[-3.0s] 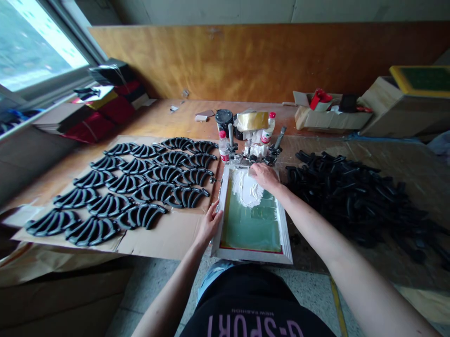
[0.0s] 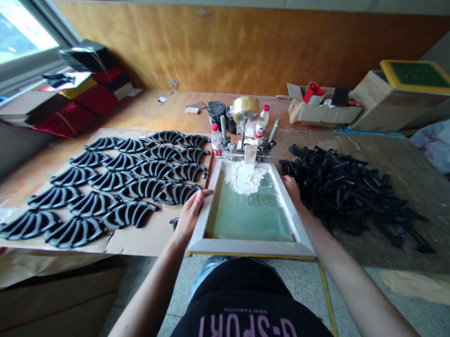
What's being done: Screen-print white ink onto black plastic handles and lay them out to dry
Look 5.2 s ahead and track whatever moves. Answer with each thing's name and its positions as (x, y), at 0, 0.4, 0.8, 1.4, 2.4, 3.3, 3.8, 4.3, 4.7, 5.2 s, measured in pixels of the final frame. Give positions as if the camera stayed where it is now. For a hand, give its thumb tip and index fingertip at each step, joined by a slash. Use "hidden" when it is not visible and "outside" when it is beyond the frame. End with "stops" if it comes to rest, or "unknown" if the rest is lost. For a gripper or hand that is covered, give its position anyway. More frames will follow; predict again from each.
screen printing frame with green mesh: (250, 208) (245, 207) (245, 207) (249, 206) (245, 160) (263, 161) (246, 206) (246, 207) (246, 207) (269, 151)
small ink squeegee: (250, 154) (248, 169) (246, 189) (253, 155) (253, 144) (253, 144) (251, 163) (248, 191) (246, 168) (247, 160)
black plastic handle: hidden hidden hidden hidden (160, 239) (168, 231) stops
black plastic handle: hidden hidden hidden hidden (299, 193) (247, 191) hidden hidden hidden (248, 190)
left hand: (203, 191)/(212, 191) (215, 207)/(213, 199) (214, 206)/(213, 200) (198, 191)/(211, 192) (169, 233)/(173, 246) (190, 161)/(210, 164) (215, 207)/(212, 199) (214, 206)/(213, 201) (213, 205)/(212, 199) (182, 160)/(207, 156)

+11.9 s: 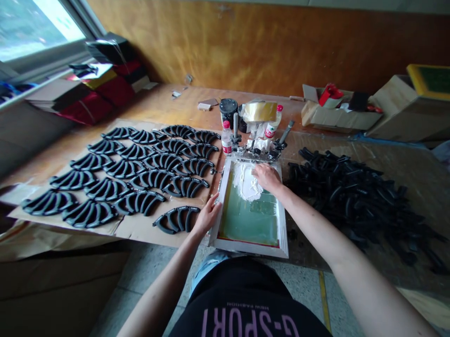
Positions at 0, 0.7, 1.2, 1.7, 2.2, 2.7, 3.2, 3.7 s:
screen printing frame with green mesh: (251, 206) (251, 207) (281, 174) (247, 149) stops
small ink squeegee: (255, 172) (252, 181) (260, 149) hidden hidden hidden hidden hidden
black plastic handle: hidden hidden (256, 190) (218, 209) (154, 234) (152, 222) (153, 226) (153, 226)
cardboard sheet with rows of black handles: (136, 178) (136, 178) (136, 178) (136, 178) (136, 178) (119, 177) (128, 177) (132, 176)
left hand: (221, 203)/(219, 195) (221, 202)/(218, 194) (208, 156)/(220, 157) (213, 205)/(220, 215) (152, 233)/(159, 243) (146, 224)/(155, 232) (145, 224)/(153, 232) (84, 234)/(100, 238)
right hand: (256, 176)/(254, 176) (253, 184)/(249, 179) (280, 174)/(276, 174) (223, 216)/(221, 211) (175, 231)/(184, 223) (185, 196)/(190, 198) (193, 191)/(195, 192) unknown

